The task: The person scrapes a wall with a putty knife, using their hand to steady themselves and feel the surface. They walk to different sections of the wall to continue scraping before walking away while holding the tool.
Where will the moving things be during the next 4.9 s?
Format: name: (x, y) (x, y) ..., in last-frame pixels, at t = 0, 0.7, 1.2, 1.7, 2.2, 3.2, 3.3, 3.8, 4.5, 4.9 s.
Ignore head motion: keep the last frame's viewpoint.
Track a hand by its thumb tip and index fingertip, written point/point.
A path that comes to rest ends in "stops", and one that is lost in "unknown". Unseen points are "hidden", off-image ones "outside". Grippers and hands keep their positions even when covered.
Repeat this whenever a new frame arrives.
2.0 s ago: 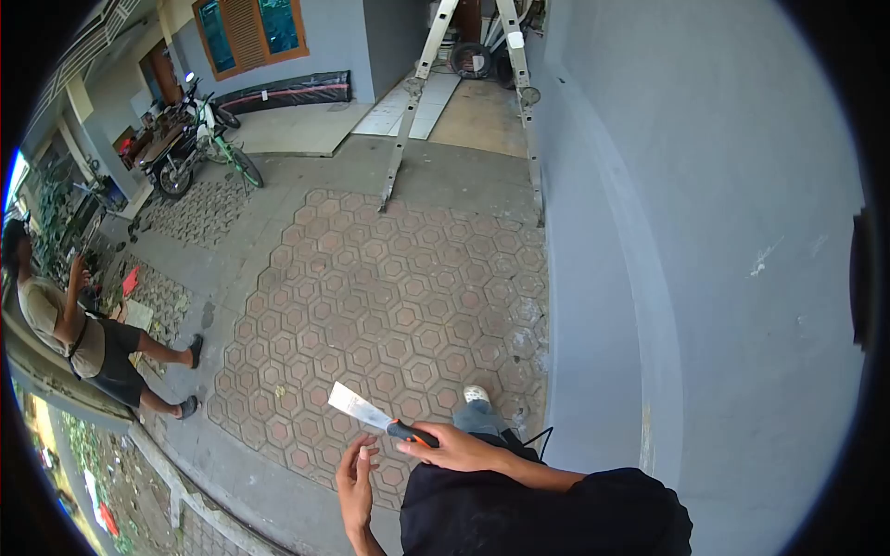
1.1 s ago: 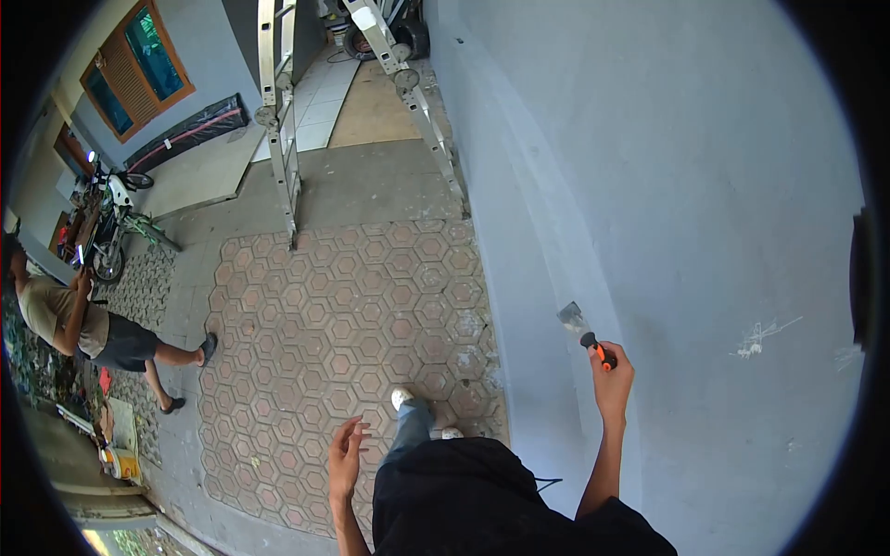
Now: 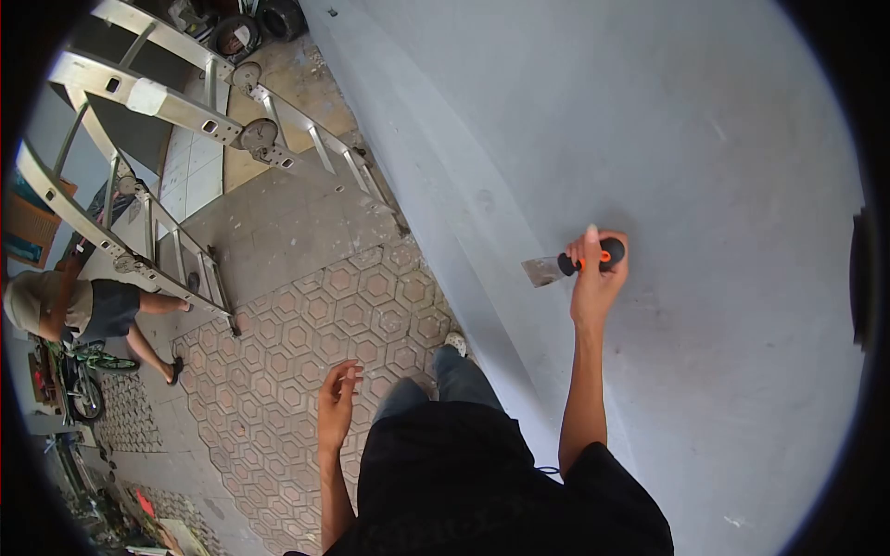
putty knife with black and orange handle: (566, 264) (458, 111) (431, 120) (443, 129) (436, 133) (437, 123) (447, 148) (425, 131) (433, 131) (440, 136)
left hand: (352, 374)/(357, 365) (332, 295)/(337, 296) (316, 277)/(321, 280) (314, 270)/(319, 274) (307, 267)/(313, 270) (303, 279)/(308, 281) stops
right hand: (593, 229)/(592, 242) (455, 77)/(468, 98) (430, 97)/(440, 109) (434, 105)/(443, 117) (427, 109)/(432, 120) (418, 105)/(427, 118) (428, 117)/(436, 130) (403, 108)/(414, 122) (426, 97)/(435, 110) (424, 102)/(434, 117)

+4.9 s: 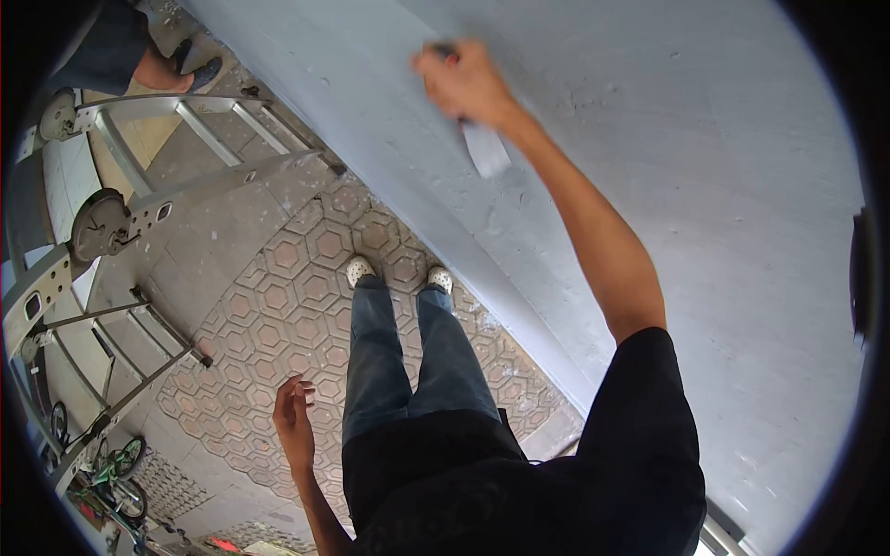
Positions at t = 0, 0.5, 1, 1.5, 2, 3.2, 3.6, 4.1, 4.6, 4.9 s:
putty knife with black and orange handle: (467, 118) (442, 126) (514, 158) (621, 332) (586, 359) (490, 180) (554, 290) (539, 278) (534, 250) (518, 208)
left hand: (298, 388)/(302, 378) (300, 391)/(303, 380) (306, 383)/(307, 370) (464, 278)/(455, 258) (559, 311)/(557, 299) (392, 57)/(360, 34) stops
right hand: (413, 38)/(441, 71) (385, 80)/(418, 104) (486, 105)/(509, 137) (632, 303)/(632, 314) (586, 385)/(597, 369) (487, 180)/(481, 206) (550, 299)/(547, 305) (530, 292)/(532, 254) (527, 255)/(532, 222) (509, 221)/(516, 182)

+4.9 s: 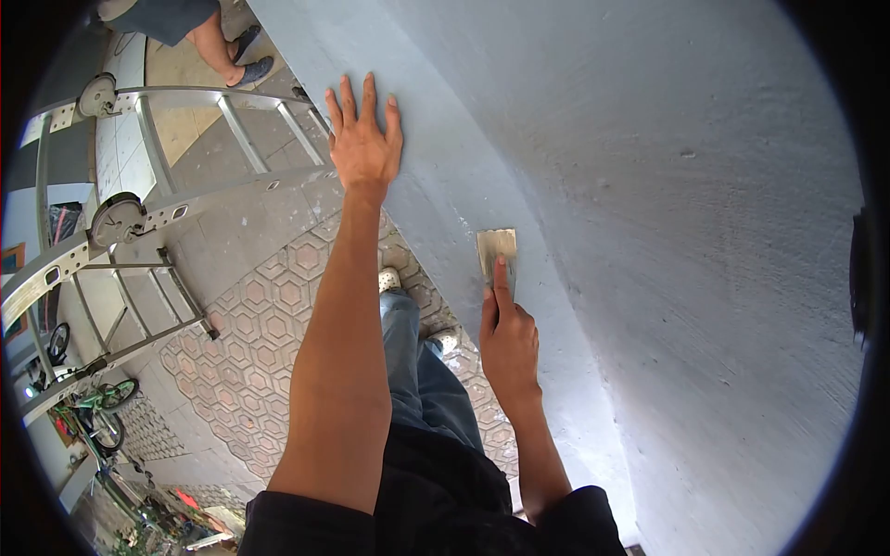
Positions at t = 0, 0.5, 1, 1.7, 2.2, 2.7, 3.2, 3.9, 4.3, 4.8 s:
putty knife with black and orange handle: (499, 289) (500, 276) (498, 298) (502, 291) (478, 223) (508, 321) (461, 202) (566, 471) (531, 515) outside
left hand: (394, 101)/(370, 74) (396, 102)/(370, 76) (397, 102)/(369, 76) (408, 111)/(376, 79) (398, 101)/(368, 73) (391, 102)/(366, 74) (401, 100)/(374, 69) (337, 433)/(326, 418) (343, 497)/(338, 493) unknown
right hand: (488, 301)/(503, 260) (489, 285)/(503, 243) (489, 308)/(501, 266) (493, 305)/(502, 264) (466, 235)/(473, 193) (497, 332)/(505, 290) (448, 213)/(460, 177) (560, 475)/(572, 459) (522, 516)/(558, 507) outside

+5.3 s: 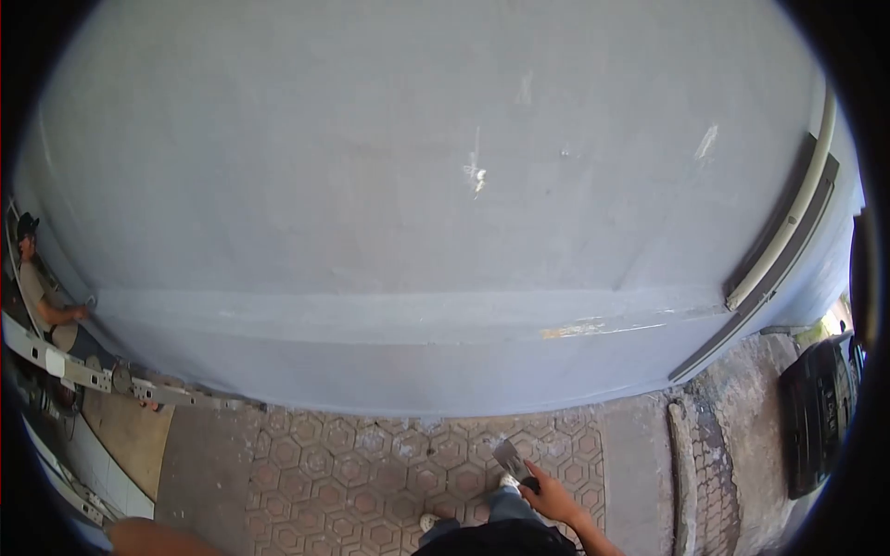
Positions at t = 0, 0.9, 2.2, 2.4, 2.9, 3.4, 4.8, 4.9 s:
putty knife with black and orange handle: (523, 474) (674, 401) (601, 320) (609, 319) (589, 315) (576, 324) (514, 323) (538, 319)
left hand: outside/(245, 493) (754, 386)/(748, 382) (640, 240)/(646, 248) (652, 241)/(660, 248) (693, 297)/(709, 303) (583, 304)/(577, 305) (510, 349)/(506, 368) (524, 346)/(519, 364)
right hand: (520, 490)/(527, 461) (673, 412)/(680, 392) (608, 319)/(602, 317) (620, 323)/(610, 314) (599, 315)/(589, 312) (588, 326)/(576, 320) (525, 324)/(514, 319) (548, 320)/(537, 314)

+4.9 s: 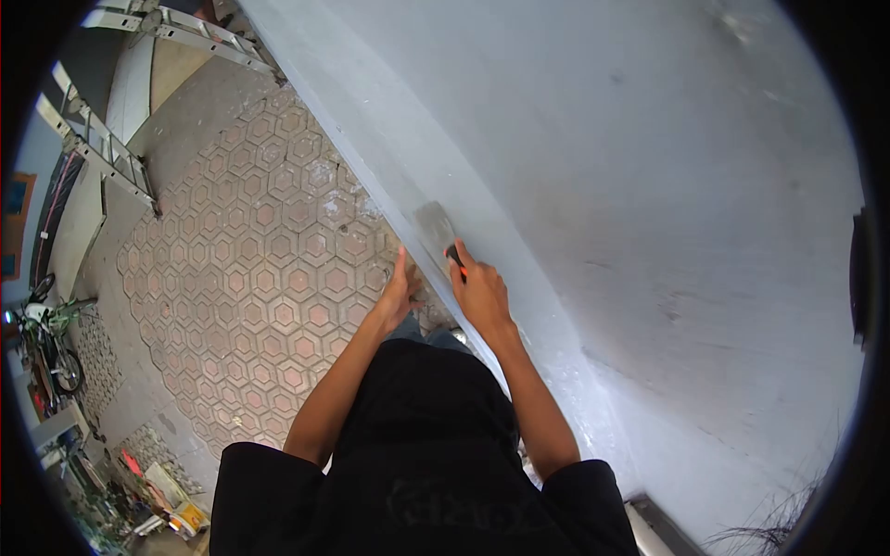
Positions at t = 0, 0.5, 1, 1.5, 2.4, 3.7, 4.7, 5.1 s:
putty knife with black and orange handle: (449, 247) (532, 363) (449, 244) (349, 94) (521, 359) (364, 129) (489, 322) (468, 289)
left hand: (395, 246)/(402, 255) (464, 308)/(451, 302) (415, 260)/(410, 267) (337, 166)/(340, 190) (488, 303)/(443, 287) (347, 156)/(341, 174) (489, 304)/(436, 281) (460, 254)/(407, 237)
right hand: (454, 264)/(461, 241) (536, 380)/(537, 356) (448, 260)/(451, 244) (356, 110)/(356, 101) (527, 374)/(524, 356) (367, 135)/(369, 132) (494, 341)/(497, 322) (474, 301)/(477, 290)

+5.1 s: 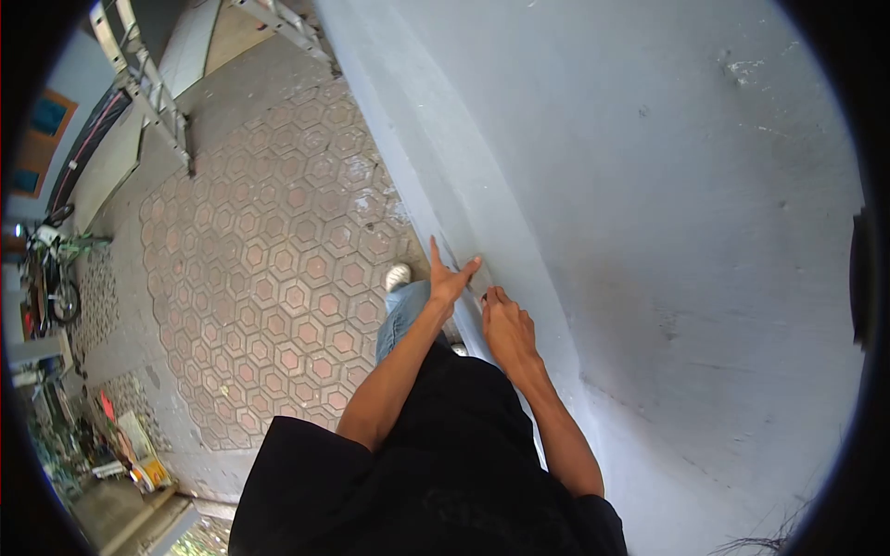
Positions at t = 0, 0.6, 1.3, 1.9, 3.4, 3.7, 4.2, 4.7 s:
putty knife with black and orange handle: (485, 293) (399, 99) (483, 238) (526, 385) (453, 200) (493, 325) (514, 377) (470, 258)
left hand: (483, 261)/(436, 238) (327, 148)/(307, 156) (398, 227)/(391, 215) (430, 307)/(431, 296) (360, 230)/(369, 231) (432, 322)/(442, 317) (486, 365)/(483, 344) (467, 305)/(470, 259)
right hand: (489, 305)/(494, 296) (399, 113)/(405, 107) (482, 251)/(490, 238) (526, 395)/(538, 382) (454, 207)/(461, 212) (492, 340)/(508, 320) (515, 394)/(522, 372) (470, 265)/(479, 252)

